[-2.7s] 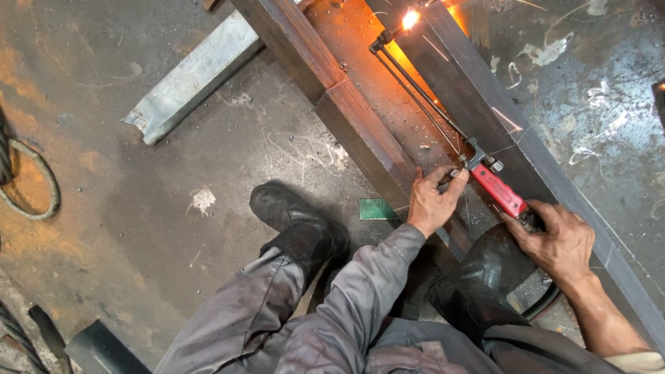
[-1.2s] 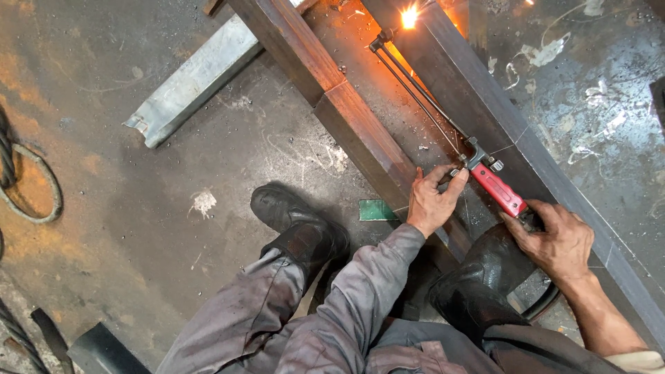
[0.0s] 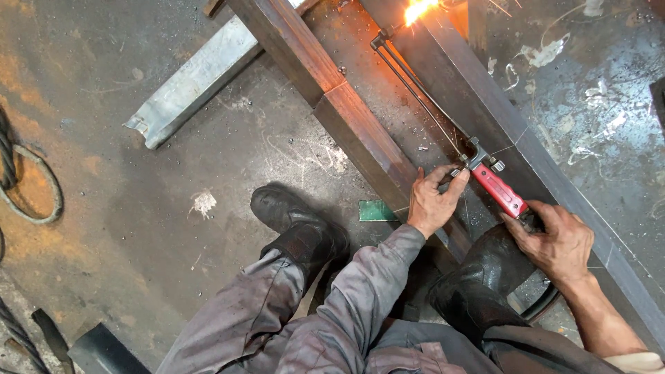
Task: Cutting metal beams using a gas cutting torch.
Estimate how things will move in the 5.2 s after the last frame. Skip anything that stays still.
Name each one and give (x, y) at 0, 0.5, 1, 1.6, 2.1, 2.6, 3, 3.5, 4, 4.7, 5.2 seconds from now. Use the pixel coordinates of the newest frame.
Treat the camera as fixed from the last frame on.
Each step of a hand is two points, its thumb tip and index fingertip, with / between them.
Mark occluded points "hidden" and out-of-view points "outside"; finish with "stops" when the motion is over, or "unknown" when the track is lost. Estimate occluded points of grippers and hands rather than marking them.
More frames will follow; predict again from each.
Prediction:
gas cutting torch with red handle: (474, 154) (475, 158) (514, 159) (536, 148) outside outside (586, 240) (474, 199) (489, 172) (510, 242) (549, 239)
left hand: (466, 176)/(459, 170) (475, 183)/(462, 173) (523, 201)/(510, 177) (581, 217)/(643, 167) outside outside outside (253, 301)/(239, 291) (466, 360)/(384, 335) (453, 280)/(447, 243) (547, 292)/(543, 242)
right hand: (505, 219)/(529, 204) (508, 224)/(527, 205) (529, 225)/(545, 208) (563, 254)/(576, 222) outside unknown

